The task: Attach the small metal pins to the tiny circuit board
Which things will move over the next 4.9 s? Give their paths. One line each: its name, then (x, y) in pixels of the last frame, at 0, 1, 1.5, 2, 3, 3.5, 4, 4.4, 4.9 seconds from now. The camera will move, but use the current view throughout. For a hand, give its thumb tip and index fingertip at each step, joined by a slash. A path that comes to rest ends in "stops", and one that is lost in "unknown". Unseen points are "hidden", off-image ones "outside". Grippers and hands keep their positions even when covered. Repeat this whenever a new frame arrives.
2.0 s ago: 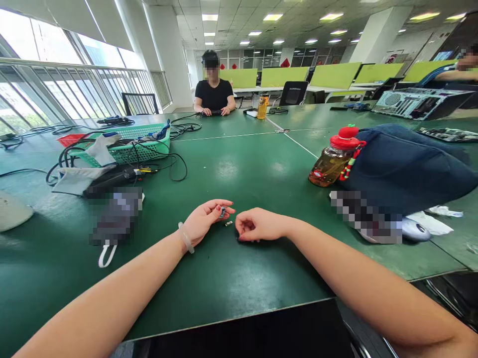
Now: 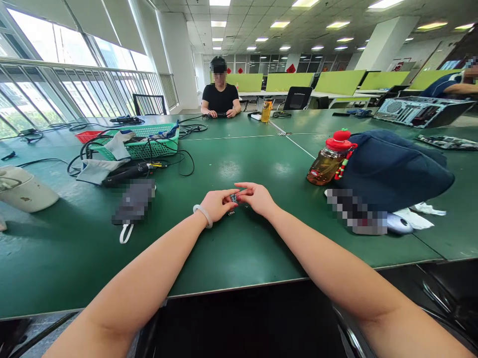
tiny circuit board: (234, 198) (232, 200) (224, 194) (225, 198) (228, 201) (230, 201) (225, 198) stops
left hand: (237, 204)/(239, 193) (234, 206)/(239, 192) (227, 198)/(232, 193) (229, 201)/(232, 195) (235, 207)/(232, 201) (235, 207)/(232, 199) (229, 204)/(226, 198) stops
right hand: (239, 199)/(234, 186) (236, 201)/(231, 185) (246, 208)/(247, 208) (248, 207)/(244, 206) (235, 200)/(233, 202) (235, 198)/(238, 203) (234, 204)/(236, 207) (233, 212)/(234, 213) (237, 210)/(237, 213)

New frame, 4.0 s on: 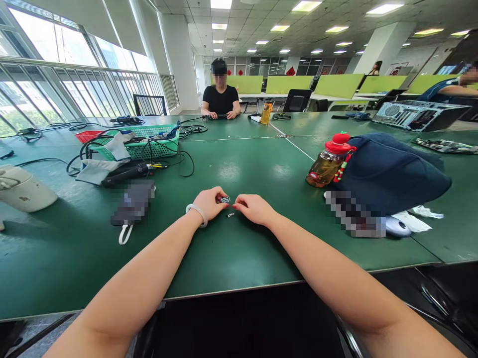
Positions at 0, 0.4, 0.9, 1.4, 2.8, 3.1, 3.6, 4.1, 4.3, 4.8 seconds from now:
left hand: (229, 205)/(226, 199) (225, 206)/(224, 201) (227, 208)/(225, 202) (227, 208)/(225, 202) (236, 214)/(232, 206) (227, 207)/(223, 201) (226, 207)/(224, 201) (233, 206)/(228, 199) stops
right hand: (234, 205)/(236, 209) (233, 214)/(234, 215) (237, 211)/(237, 214) (237, 211)/(239, 213) (233, 206)/(234, 207) (232, 210)/(232, 210) (231, 211)/(228, 213) (235, 201)/(231, 201) (235, 200)/(230, 201) (237, 211)/(240, 208)

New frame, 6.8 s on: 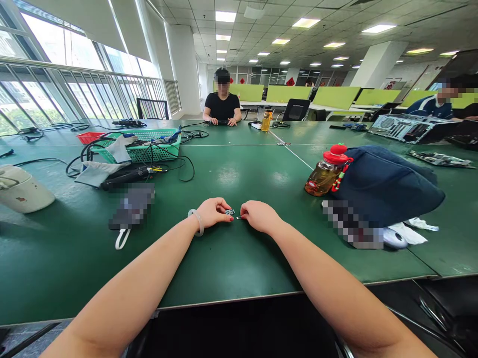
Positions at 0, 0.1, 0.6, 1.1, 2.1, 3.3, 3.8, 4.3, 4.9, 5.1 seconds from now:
left hand: (233, 221)/(229, 212) (233, 221)/(229, 212) (234, 222)/(229, 213) (233, 219)/(230, 210) (229, 211)/(234, 206) unknown
right hand: (243, 216)/(243, 218) (243, 214)/(244, 217) (236, 210)/(234, 213) (235, 209)/(233, 209) (227, 211)/(232, 212) (237, 206)/(236, 209) (236, 210)/(235, 211) (233, 217)/(231, 210) (233, 216)/(226, 213) (232, 219)/(226, 216)

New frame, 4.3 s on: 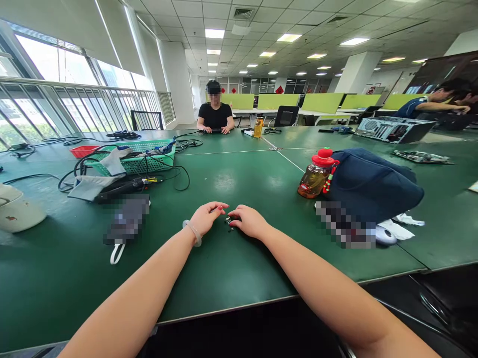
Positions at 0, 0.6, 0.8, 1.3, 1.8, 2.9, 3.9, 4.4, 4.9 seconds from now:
tiny circuit board: hidden hidden hidden (218, 209) (226, 212) (226, 215) (218, 211) (221, 214) (226, 217)
left hand: (226, 207)/(229, 207) (220, 205)/(224, 208) (219, 206)/(222, 209) (221, 213)/(224, 206) (227, 217)/(231, 207) (229, 222)/(235, 203) (221, 212)/(225, 210) (222, 218)/(227, 212) (230, 223)/(230, 216)
right hand: (230, 224)/(227, 217) (229, 223)/(222, 220) (228, 226)/(222, 224) (232, 215)/(227, 213) (230, 211)/(229, 213) (228, 214)/(228, 217) (231, 221)/(229, 225) (239, 219)/(239, 223) (232, 214)/(231, 217)

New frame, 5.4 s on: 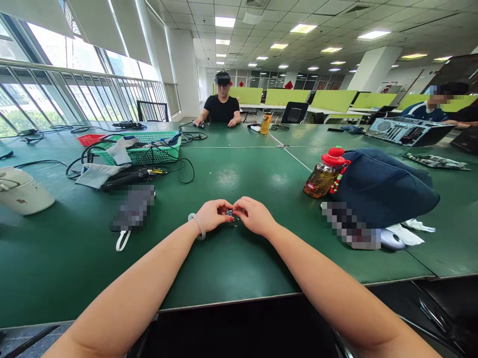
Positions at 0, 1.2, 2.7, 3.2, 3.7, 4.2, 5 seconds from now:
tiny circuit board: (230, 212) (229, 214) (232, 204) (225, 203) (225, 207) (230, 211) (229, 210)
left hand: (235, 219)/(234, 212) (235, 222)/(233, 216) (235, 205)/(236, 205) (230, 206)/(229, 202) (228, 213)/(230, 205) (233, 217)/(232, 210) (232, 213)/(234, 206)
right hand: (236, 211)/(235, 213) (235, 214)/(233, 217) (239, 206)/(236, 207) (236, 217)/(233, 207) (238, 221)/(238, 223) (238, 208)/(236, 211) (232, 213)/(234, 212)

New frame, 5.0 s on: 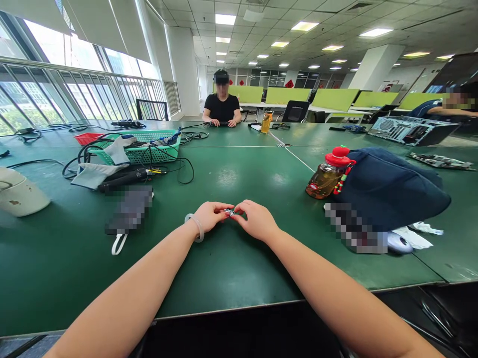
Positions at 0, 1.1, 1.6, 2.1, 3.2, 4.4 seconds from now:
left hand: (233, 215)/(235, 208) (176, 202)/(174, 201) (185, 193)/(189, 191) (232, 204)/(238, 203) (233, 214)/(236, 204) (235, 218)/(239, 203)
right hand: (233, 215)/(235, 214) (236, 214)/(235, 217) (235, 218)/(233, 218) (233, 223)/(232, 219) (237, 209)/(239, 205) (237, 212)/(231, 194)

